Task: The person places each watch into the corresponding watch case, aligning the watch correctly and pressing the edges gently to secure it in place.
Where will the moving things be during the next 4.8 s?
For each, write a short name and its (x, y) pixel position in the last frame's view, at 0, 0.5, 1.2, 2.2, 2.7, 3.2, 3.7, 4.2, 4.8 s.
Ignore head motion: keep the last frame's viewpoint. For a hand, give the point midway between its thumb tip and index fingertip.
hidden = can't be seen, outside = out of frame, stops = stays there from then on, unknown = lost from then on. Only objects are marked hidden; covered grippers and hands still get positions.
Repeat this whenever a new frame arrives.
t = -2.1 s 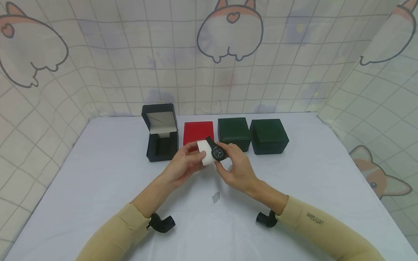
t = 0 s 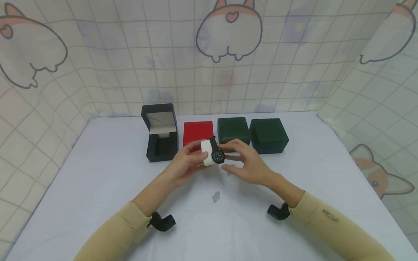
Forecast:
left hand: (206, 146) (207, 148) (208, 149) stops

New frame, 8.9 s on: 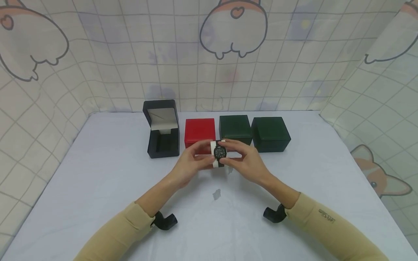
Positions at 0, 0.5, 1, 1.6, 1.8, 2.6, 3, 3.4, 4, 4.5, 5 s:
black watch on white cushion: (219, 153) (216, 155) (213, 155) (205, 154) (199, 152) (178, 145) (168, 141) (162, 138) stops
left hand: (213, 149) (213, 154) (210, 154) (202, 153) (196, 151) (177, 146) (167, 141) (162, 138) stops
right hand: (220, 151) (218, 152) (216, 154) (218, 156) (219, 157) (221, 158) (221, 160) (221, 161) (220, 164) (220, 164) (217, 160)

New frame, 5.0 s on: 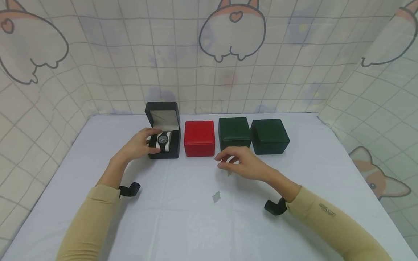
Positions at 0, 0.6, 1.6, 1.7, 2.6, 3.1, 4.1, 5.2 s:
left hand: (162, 140) (156, 133) (153, 103) (155, 103) (160, 106) (160, 110) (159, 119) (159, 126)
right hand: (217, 162) (208, 141) (186, 110) (181, 107) (170, 107) (169, 111) (168, 120) (166, 126)

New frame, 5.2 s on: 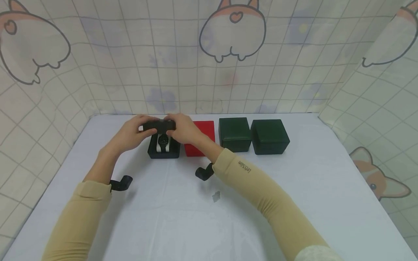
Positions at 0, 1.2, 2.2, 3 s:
left hand: (159, 126) (159, 133) (159, 141) (160, 145)
right hand: (167, 126) (166, 133) (166, 142) (168, 147)

